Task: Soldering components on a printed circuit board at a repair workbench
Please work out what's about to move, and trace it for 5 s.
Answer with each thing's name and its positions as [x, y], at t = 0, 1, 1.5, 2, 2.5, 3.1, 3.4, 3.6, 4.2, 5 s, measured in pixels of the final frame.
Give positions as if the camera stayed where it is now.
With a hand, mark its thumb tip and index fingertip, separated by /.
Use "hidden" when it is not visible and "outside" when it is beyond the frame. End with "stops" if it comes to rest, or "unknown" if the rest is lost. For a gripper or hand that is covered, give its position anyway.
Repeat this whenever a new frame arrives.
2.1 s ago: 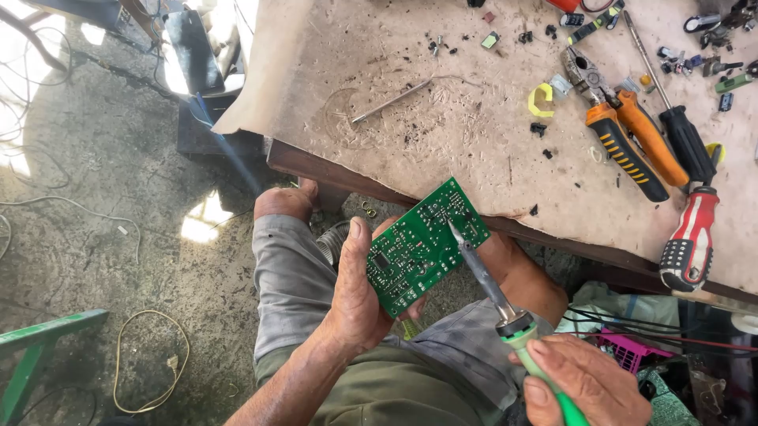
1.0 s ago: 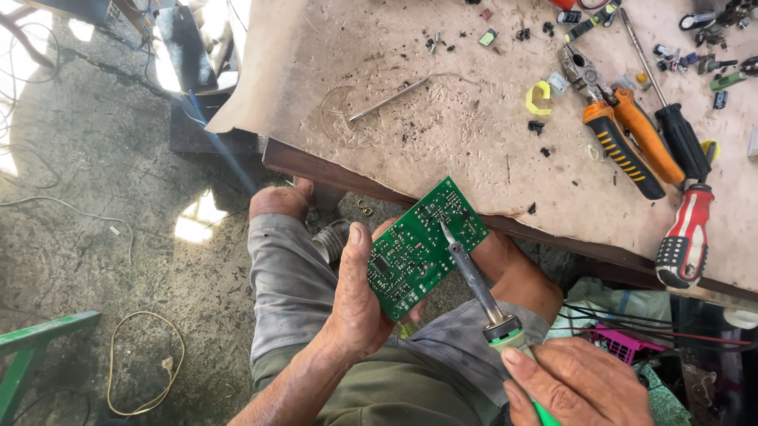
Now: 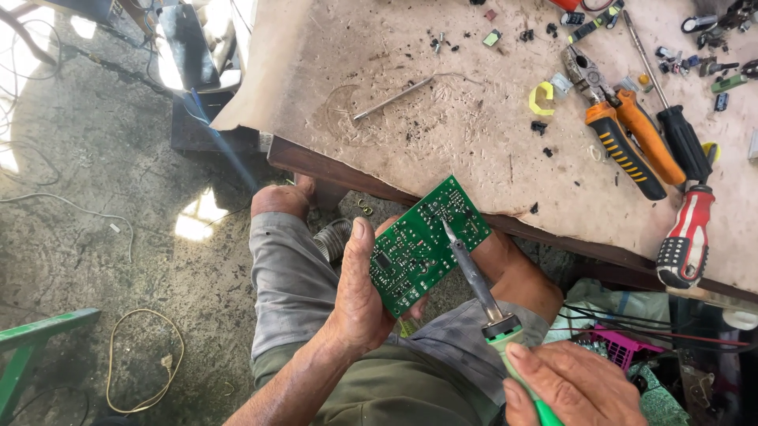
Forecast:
green-handled soldering iron: [502, 329] [518, 326] [518, 321] [546, 302] [526, 312] [530, 312] [539, 307] [539, 307] [552, 294] [553, 292]
left hand: [359, 221]/[436, 234] [356, 220]/[432, 234] [356, 219]/[432, 238] [349, 214]/[426, 229] stops
right hand: [508, 371]/[512, 341] [544, 367]/[538, 331] [546, 362]/[542, 327] [585, 335]/[571, 299] [552, 353]/[547, 316] [565, 350]/[551, 316] [577, 346]/[567, 308] [578, 347]/[570, 306] [591, 321]/[576, 282] [595, 315]/[581, 280]

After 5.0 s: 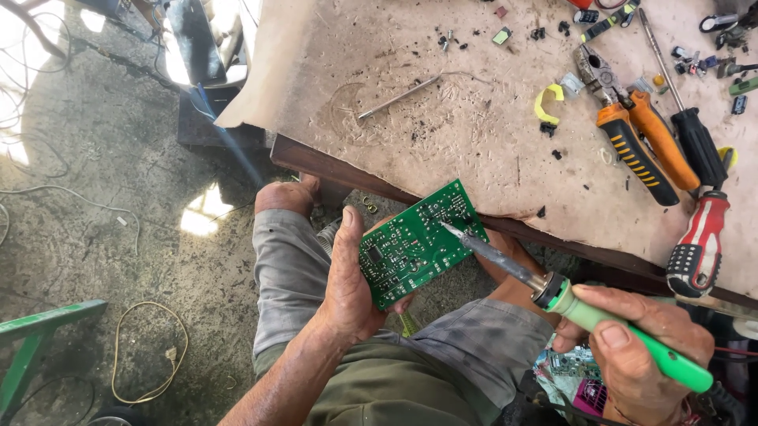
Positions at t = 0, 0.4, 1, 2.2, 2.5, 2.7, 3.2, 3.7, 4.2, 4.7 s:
green printed circuit board: [422, 246] [424, 245] [421, 251] [404, 249] [401, 251] [400, 250] [408, 250] [412, 252] [415, 250] [492, 246]
green-handled soldering iron: [559, 296] [552, 307] [551, 310] [548, 302] [548, 300] [547, 299] [531, 326] [491, 345] [503, 342] [542, 336]
left hand: [349, 209]/[427, 230] [346, 224]/[431, 231] [364, 241]/[434, 240] [391, 261]/[392, 277] [387, 263]/[387, 287] [389, 260]/[388, 287] [400, 266]/[390, 300] [409, 270]/[411, 287] [393, 291]/[413, 270] [474, 290]/[478, 187]
right hand: [602, 320]/[588, 284] [588, 337]/[580, 303] [592, 339]/[580, 300] [590, 335]/[578, 291] [591, 327]/[572, 287] [592, 327]/[577, 287] [562, 365]/[556, 322] [495, 392]/[500, 359] [509, 391]/[525, 351] unknown

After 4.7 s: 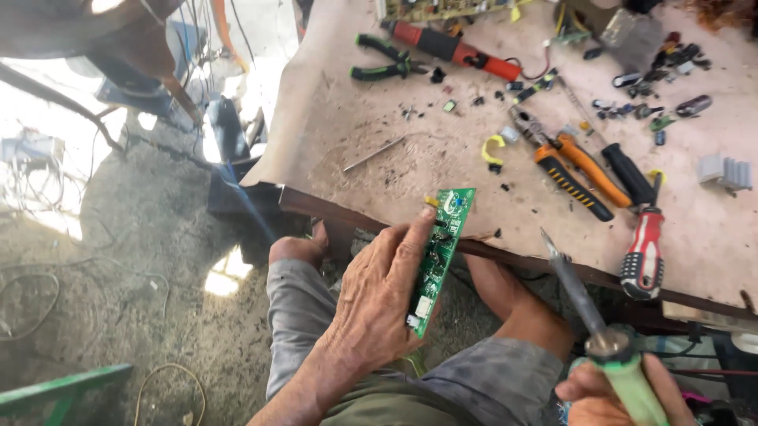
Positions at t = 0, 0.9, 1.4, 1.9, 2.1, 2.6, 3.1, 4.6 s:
green printed circuit board: [441, 258] [455, 262] [438, 258] [429, 238] [427, 246] [389, 269] [377, 279] [389, 287]
green-handled soldering iron: [519, 351] [579, 346] [567, 333] [567, 317] [580, 323] [556, 324] [491, 360] [482, 362]
left hand: [434, 297]/[422, 213] [444, 293]/[435, 227] [446, 286]/[434, 225] [365, 245]/[447, 247] [385, 266]/[436, 235] [340, 250]/[420, 246] [329, 258]/[401, 258] [347, 260]/[396, 258]

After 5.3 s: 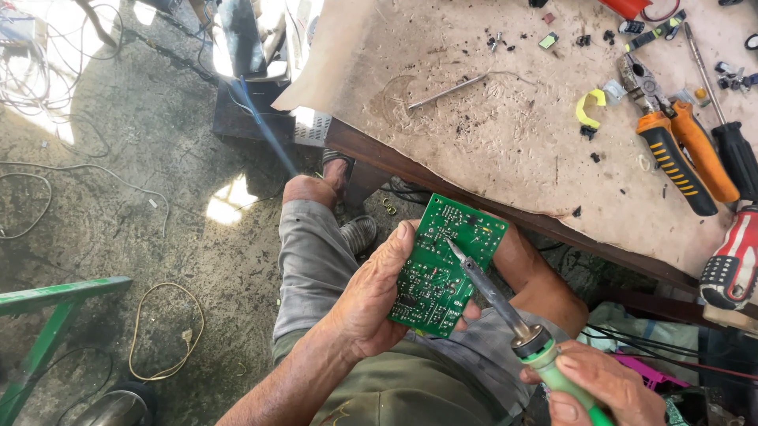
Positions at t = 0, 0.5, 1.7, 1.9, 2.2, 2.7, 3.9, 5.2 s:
green printed circuit board: [445, 266] [449, 278] [462, 296] [467, 295] [469, 293] [468, 294] [468, 294] [526, 239]
green-handled soldering iron: [533, 344] [574, 331] [617, 290] [618, 296] [626, 314] [618, 313] [614, 319] [559, 325]
left hand: [406, 225]/[458, 232] [418, 234]/[462, 234] [445, 249]/[486, 273] [448, 249]/[485, 275] [446, 244]/[488, 276] [443, 246]/[488, 277] [440, 242]/[493, 279] [506, 200]/[536, 212]
right hand: [561, 386]/[567, 353] [609, 328]/[569, 366] [684, 296]/[644, 273] [687, 303]/[645, 278] [699, 331]/[657, 298] [687, 332]/[649, 300] [679, 348]/[649, 308] [587, 350]/[565, 346]

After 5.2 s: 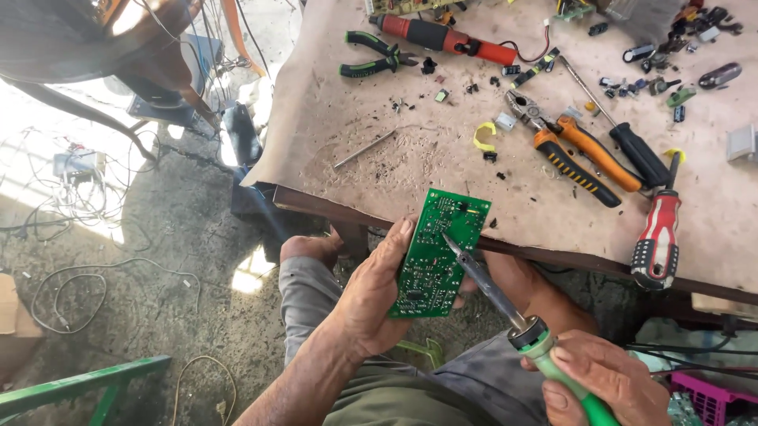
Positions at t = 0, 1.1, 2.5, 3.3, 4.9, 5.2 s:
green printed circuit board: [439, 253] [434, 267] [409, 268] [406, 265] [399, 264] [406, 249]
green-handled soldering iron: [531, 335] [524, 346] [494, 344] [486, 345] [530, 358] [640, 350]
left hand: [410, 224]/[448, 230] [423, 234]/[450, 237] [415, 236]/[444, 268] [389, 226]/[439, 252] [405, 245]/[409, 238] [385, 214]/[427, 211]
right hand: [559, 355]/[541, 355] [545, 384]/[552, 354] [510, 383]/[526, 352] [499, 385]/[509, 351] [529, 393]/[523, 375] [633, 377]/[615, 391]

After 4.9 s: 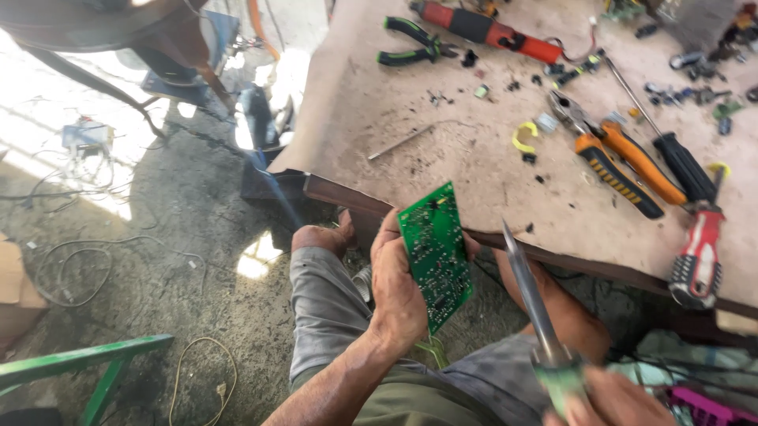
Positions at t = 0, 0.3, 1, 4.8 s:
green printed circuit board: [436, 257] [440, 241] [447, 251] [491, 207]
green-handled soldering iron: [555, 359] [659, 355] [517, 345] hidden
left hand: [443, 238]/[447, 230] [421, 204]/[463, 204] [428, 211]/[480, 228] [431, 112]/[420, 132]
right hand: [553, 393]/[547, 374] [649, 382]/[631, 395] [535, 409]/[544, 363] unknown

